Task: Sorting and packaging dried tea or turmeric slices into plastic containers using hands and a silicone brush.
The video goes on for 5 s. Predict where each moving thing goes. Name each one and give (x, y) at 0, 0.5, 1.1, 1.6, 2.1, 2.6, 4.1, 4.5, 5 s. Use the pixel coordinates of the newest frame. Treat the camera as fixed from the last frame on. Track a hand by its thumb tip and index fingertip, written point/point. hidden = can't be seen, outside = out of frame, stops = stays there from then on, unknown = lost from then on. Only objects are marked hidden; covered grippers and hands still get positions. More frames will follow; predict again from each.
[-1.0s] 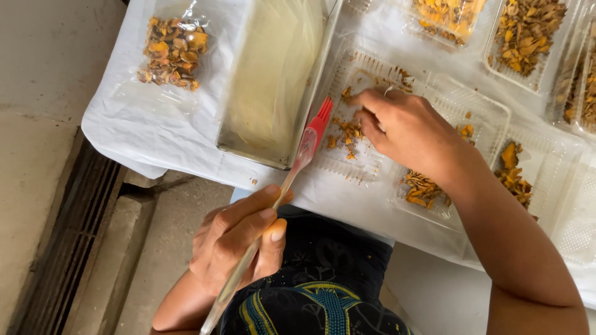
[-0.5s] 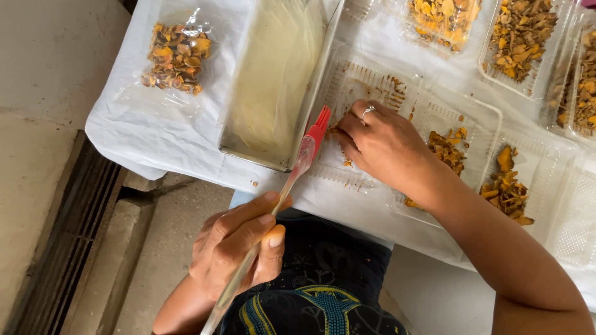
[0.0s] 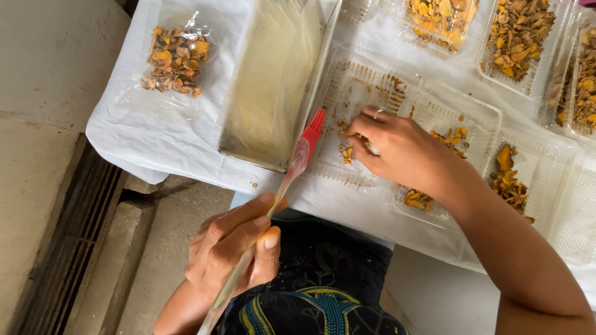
red silicone brush with clear handle: (269, 215) (271, 220) (306, 218) (297, 213) (339, 189) (341, 160) (302, 143) stops
pinch of dried turmeric bits: (348, 138) (355, 131) (365, 121) (559, 165) hidden hidden hidden hidden hidden
left hand: (273, 233)/(261, 226) (277, 242)/(264, 232) (308, 249)/(296, 239) (305, 241)/(296, 231) (364, 218)/(365, 203) (371, 220)/(356, 171) (335, 193)/(300, 155) (316, 245)/(300, 155) (264, 84)/(254, 104)
right hand: (353, 139)/(355, 139) (368, 145)/(358, 148) (373, 126)/(371, 113) (544, 166)/(554, 158) (564, 138)/(567, 135) (439, 200)/(448, 172) (424, 215)/(435, 183) (413, 212)/(419, 197) (419, 218)/(432, 198)

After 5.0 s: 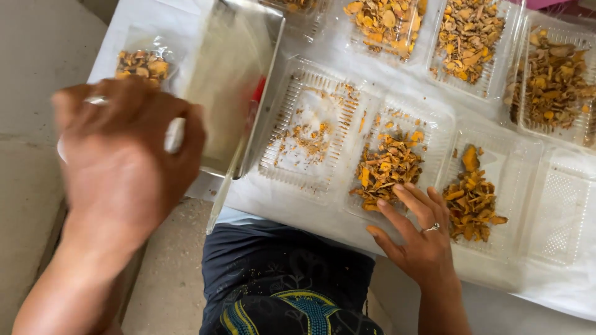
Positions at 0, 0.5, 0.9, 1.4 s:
empty clear plastic bag: hidden (443, 191) (466, 174) (456, 166)
left hand: (187, 101)/(179, 119) (386, 247)/(377, 237) (381, 202)/(392, 178) (437, 201)/(455, 155)
right hand: (370, 227)/(380, 206) (476, 274)/(509, 122) (403, 205)/(587, 117) (398, 194)/(506, 167)

